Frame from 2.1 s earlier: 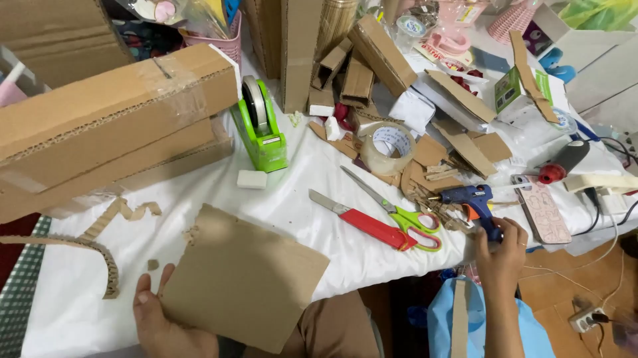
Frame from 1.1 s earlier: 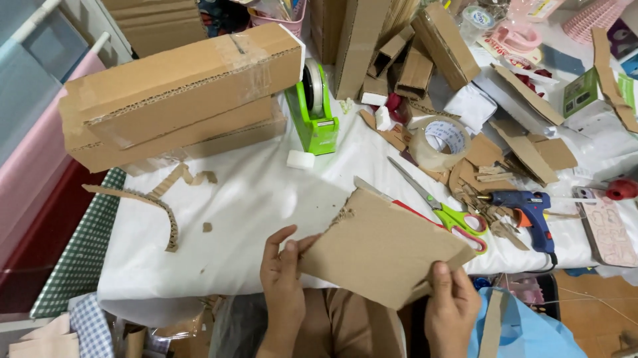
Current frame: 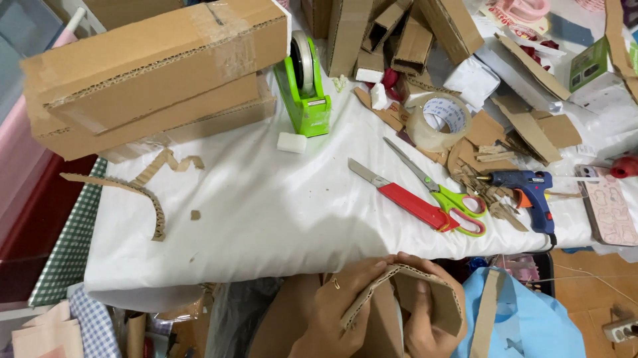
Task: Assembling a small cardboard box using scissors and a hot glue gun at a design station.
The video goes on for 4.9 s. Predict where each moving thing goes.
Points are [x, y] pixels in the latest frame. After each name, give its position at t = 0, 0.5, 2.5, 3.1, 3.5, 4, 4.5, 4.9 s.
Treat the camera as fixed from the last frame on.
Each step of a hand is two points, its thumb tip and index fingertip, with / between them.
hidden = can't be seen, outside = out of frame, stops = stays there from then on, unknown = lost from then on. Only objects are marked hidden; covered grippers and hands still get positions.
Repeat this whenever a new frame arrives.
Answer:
creased brown cardboard sheet: [404, 283] [398, 286] [418, 261] [402, 263] [386, 267] [400, 271] [408, 262] [406, 257]
left hand: [368, 290]/[386, 264] [386, 330]/[401, 299] [388, 304]/[391, 230] [371, 262]/[369, 219] [351, 247]/[365, 250] [367, 264]/[373, 230] [373, 270]/[382, 239] [369, 263]/[376, 232]
right hand: [421, 283]/[424, 265] [429, 285]/[435, 278] unknown

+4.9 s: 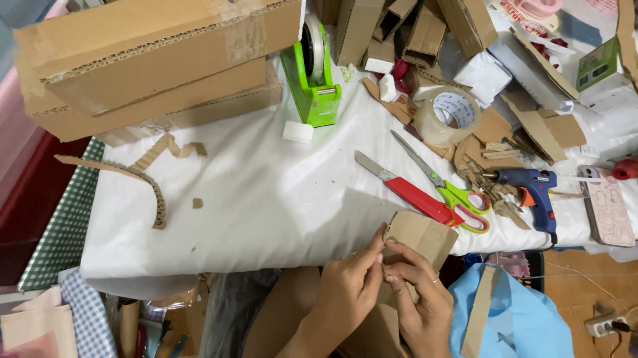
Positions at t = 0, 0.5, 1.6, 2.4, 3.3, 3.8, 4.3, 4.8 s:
creased brown cardboard sheet: [414, 254] [376, 260] [408, 263] [402, 273] [404, 278] [401, 275] [390, 272] [394, 281]
left hand: [376, 259]/[384, 228] [330, 244]/[335, 223] [379, 280]/[375, 228] [395, 301]/[385, 244] [409, 310]/[373, 241] [399, 290]/[377, 230] [399, 287]/[386, 252] [407, 296]/[396, 269]
right hand: [394, 273]/[388, 273] [485, 219]/[541, 186] [404, 291]/[428, 237] [406, 293]/[431, 247] [541, 296]/[509, 243] [425, 290]/[406, 241] [424, 279]/[399, 244] [420, 284]/[397, 252]

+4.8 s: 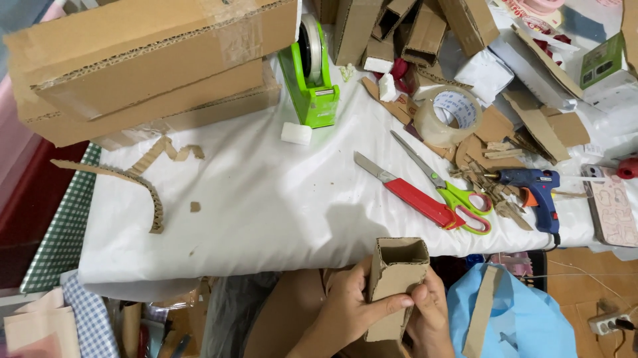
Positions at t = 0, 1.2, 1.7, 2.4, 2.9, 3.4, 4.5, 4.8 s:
creased brown cardboard sheet: [396, 283] [389, 279] [387, 283] [396, 284] [381, 277] [361, 268] [532, 246] [535, 231]
blue hot glue gun: [534, 184] [534, 184] [534, 184] [534, 184] [534, 184] [534, 184] [588, 198] outside
left hand: [409, 300]/[397, 272] [397, 278]/[394, 260] [369, 259]/[385, 243] [364, 259]/[371, 231] [354, 268]/[341, 229] [337, 259]/[325, 224] [516, 214]/[475, 230] [518, 197]/[479, 201]
right hand: [422, 286]/[398, 254] [418, 273]/[390, 249] [422, 262]/[400, 235] [437, 256]/[428, 231] [532, 238]/[535, 214] [542, 207]/[550, 199] [588, 228]/[590, 220] [629, 252]/outside

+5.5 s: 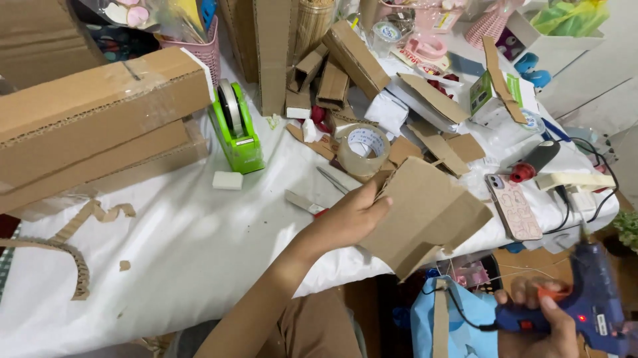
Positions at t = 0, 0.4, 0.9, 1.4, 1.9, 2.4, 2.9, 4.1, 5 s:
creased brown cardboard sheet: [424, 214] [359, 233] [325, 264] [330, 268] [324, 267] [324, 263] [323, 264] [317, 263] [324, 261]
blue hot glue gun: [583, 293] [425, 295] [407, 296] [347, 316] [347, 317] [345, 317] [342, 319] [356, 318] [335, 306]
left hand: [389, 197]/[399, 170] [326, 260]/[327, 210] [293, 283]/[294, 242] [288, 295]/[286, 248] [287, 295]/[286, 248] [286, 298]/[282, 244] [287, 293]/[285, 245] [285, 287]/[282, 243] [286, 295]/[285, 246]
right hand: [545, 303]/[549, 290] [400, 314]/[398, 299] [379, 311]/[382, 303] [339, 333]/[335, 328] [336, 335]/[338, 334] [332, 337]/[336, 344] [338, 342]/[331, 335] [352, 347]/[347, 326] [331, 331]/[326, 318]

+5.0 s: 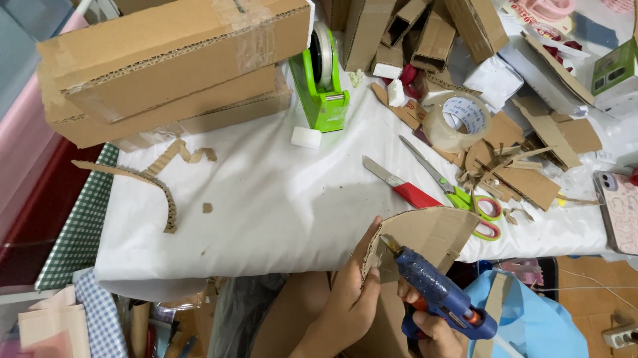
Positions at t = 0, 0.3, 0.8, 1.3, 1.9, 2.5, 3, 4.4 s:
creased brown cardboard sheet: [423, 241] [422, 239] [422, 239] [420, 239] [415, 241] [415, 243] [411, 243] [404, 240]
blue hot glue gun: [439, 292] [440, 292] [439, 289] [441, 288] [450, 285] [455, 286] [461, 284] [466, 280]
left hand: [375, 268]/[378, 217] [376, 268]/[378, 216] [374, 272]/[378, 219] [374, 274]/[375, 224] [377, 273]/[375, 224] [375, 275]/[376, 227] [374, 276]/[374, 227] [366, 275]/[365, 230]
right hand: [416, 313]/[409, 298] [422, 310]/[420, 290] [419, 306]/[414, 291] [422, 304]/[419, 292] [425, 300]/[430, 295] [429, 300]/[431, 299] [444, 302]/[437, 300] [443, 289]/[439, 289]

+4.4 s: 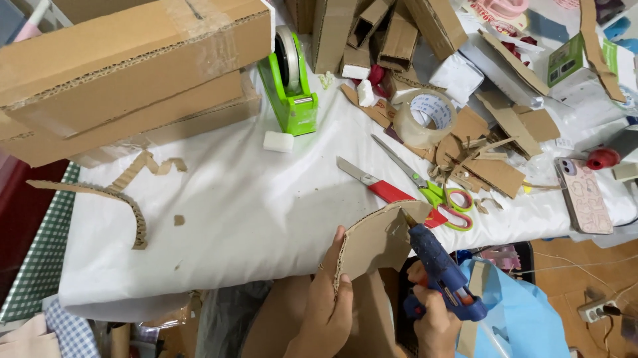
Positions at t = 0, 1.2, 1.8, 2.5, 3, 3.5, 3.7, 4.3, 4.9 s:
creased brown cardboard sheet: [379, 239] [362, 258] [354, 270] [340, 257] [328, 244] [308, 238] [303, 235] [304, 235] [293, 227]
blue hot glue gun: [441, 272] [512, 294] [462, 317] [441, 318] [438, 316] [443, 326] [432, 327] [420, 319] [416, 323]
left hand: [344, 276]/[341, 231] [328, 252]/[317, 210] [341, 252]/[328, 216] [332, 243]/[315, 202] [310, 237]/[284, 199] [291, 232]/[262, 198] [292, 229]/[263, 199] [293, 228]/[262, 196] [282, 221]/[264, 198]
right hand: [420, 284]/[416, 284] [489, 315]/[477, 297] [439, 323]/[432, 317] [415, 324]/[425, 325] [419, 332]/[424, 319] [418, 334]/[416, 323] [413, 337]/[411, 325] [399, 325]/[406, 329] [402, 335]/[399, 326]

